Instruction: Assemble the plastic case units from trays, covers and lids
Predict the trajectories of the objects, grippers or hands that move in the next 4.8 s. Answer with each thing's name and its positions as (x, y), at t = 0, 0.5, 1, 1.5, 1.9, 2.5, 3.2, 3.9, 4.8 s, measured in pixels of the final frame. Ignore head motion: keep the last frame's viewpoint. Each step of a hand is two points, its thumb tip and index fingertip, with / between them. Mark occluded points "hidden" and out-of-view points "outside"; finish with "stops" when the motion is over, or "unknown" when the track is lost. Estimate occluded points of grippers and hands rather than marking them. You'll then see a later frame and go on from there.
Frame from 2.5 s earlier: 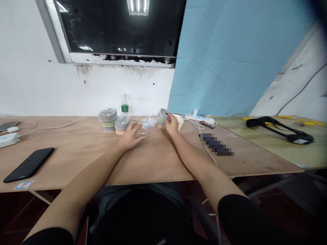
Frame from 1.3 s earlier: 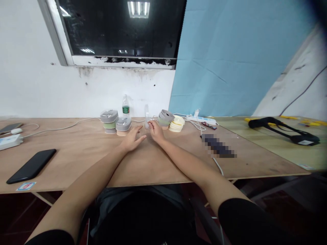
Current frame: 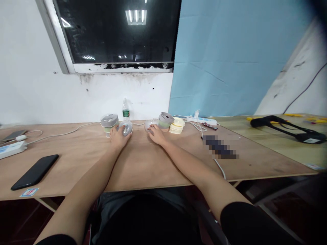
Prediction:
grey plastic tray: (126, 129) (141, 139) (137, 143) (143, 138) (142, 140) (142, 139) (134, 127) (139, 131) (141, 132)
clear plastic lid: (126, 126) (141, 136) (138, 129) (141, 117) (151, 125) (151, 123) stops
cream plastic cover: hidden hidden hidden hidden hidden hidden (142, 135) (188, 113) (181, 119)
left hand: (131, 133)/(124, 126) (142, 142)/(139, 132) (136, 130)/(132, 124) (147, 143)/(143, 129) (145, 145)/(143, 136) (144, 144)/(140, 134) (131, 129)/(132, 127) (137, 132)/(136, 128) (139, 134)/(138, 131)
right hand: (149, 133)/(147, 130) (149, 131)/(146, 130) (139, 140)/(138, 133) (146, 129)/(143, 128) (158, 126)/(155, 121) (154, 130)/(153, 120) (151, 130)/(149, 129) (190, 121)/(188, 121) (183, 125)/(182, 121)

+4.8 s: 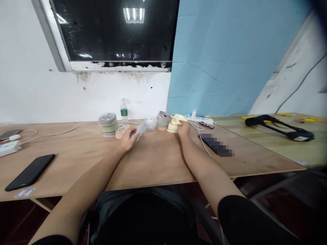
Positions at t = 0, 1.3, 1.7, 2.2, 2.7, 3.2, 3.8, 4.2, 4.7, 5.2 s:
grey plastic tray: (139, 131) (135, 118) (171, 108) (167, 111) (165, 114) stops
peach plastic tray: (121, 132) (121, 132) (121, 132) (124, 130) (125, 132) (130, 137) (125, 135) (129, 134) (136, 129) (126, 122)
clear plastic lid: (122, 127) (122, 127) (122, 127) (124, 127) (125, 128) (130, 131) (137, 121) (148, 122) stops
left hand: (137, 133)/(137, 130) (135, 132)/(134, 124) (122, 126)/(117, 120) (126, 130)/(124, 125) (130, 134)/(127, 130) (130, 132)/(127, 128) (141, 140)/(139, 126) (136, 139)/(130, 135) (132, 128)/(133, 136) (125, 123)/(127, 132)
right hand: (180, 124)/(180, 120) (142, 132)/(140, 133) (172, 119)/(172, 114) (167, 121)/(167, 114) (168, 122)/(167, 117) (148, 130)/(146, 127) (140, 126)/(137, 124) (148, 119)/(147, 120) (132, 136)/(135, 134) (140, 129)/(138, 129)

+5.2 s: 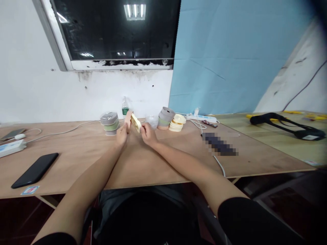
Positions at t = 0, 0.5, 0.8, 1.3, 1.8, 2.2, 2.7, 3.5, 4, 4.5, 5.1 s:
peach plastic tray: (128, 121) (130, 124) (134, 125) (136, 126) (136, 127) (138, 127) (148, 120) (163, 110) (163, 101) (168, 108) (169, 108)
cream plastic cover: (136, 123) (184, 103) (183, 110) (181, 117) (189, 121) (195, 125) stops
left hand: (126, 122)/(128, 131) (129, 125)/(128, 134) (131, 127)/(132, 134) (133, 128)/(134, 134) stops
right hand: (142, 128)/(140, 128) (192, 112)/(190, 111) unknown

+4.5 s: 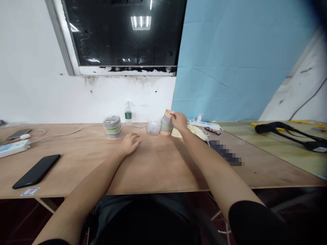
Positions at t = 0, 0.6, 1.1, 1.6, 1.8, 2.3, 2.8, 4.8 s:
grey plastic tray: (111, 123) (111, 123) (135, 123) (147, 135) (146, 135) (146, 141) (145, 143) (133, 126)
clear plastic lid: (111, 119) (111, 119) (134, 119) (147, 129) (145, 130) (139, 131) (139, 126) (154, 122)
left hand: (141, 140)/(140, 137) (118, 121)/(107, 114) (135, 126)/(127, 120) (144, 135)/(143, 133) (144, 135)/(139, 132) (142, 135)/(135, 130) (143, 137)/(143, 133) (140, 132)/(131, 125)
right hand: (173, 116)/(172, 115) (163, 132)/(160, 132) (151, 141)/(149, 137) (145, 145)/(148, 143) (145, 145)/(146, 144) (146, 147)/(152, 148) (145, 139)/(142, 138) unknown

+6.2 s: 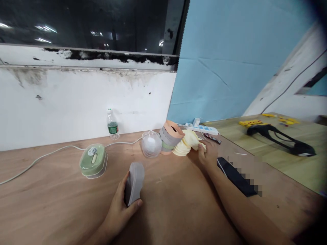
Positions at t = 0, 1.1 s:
grey plastic tray: (134, 184) (175, 128)
left hand: (138, 200)/(129, 173) (110, 152)/(98, 144)
right hand: (200, 145)/(198, 142) (184, 134)/(178, 130)

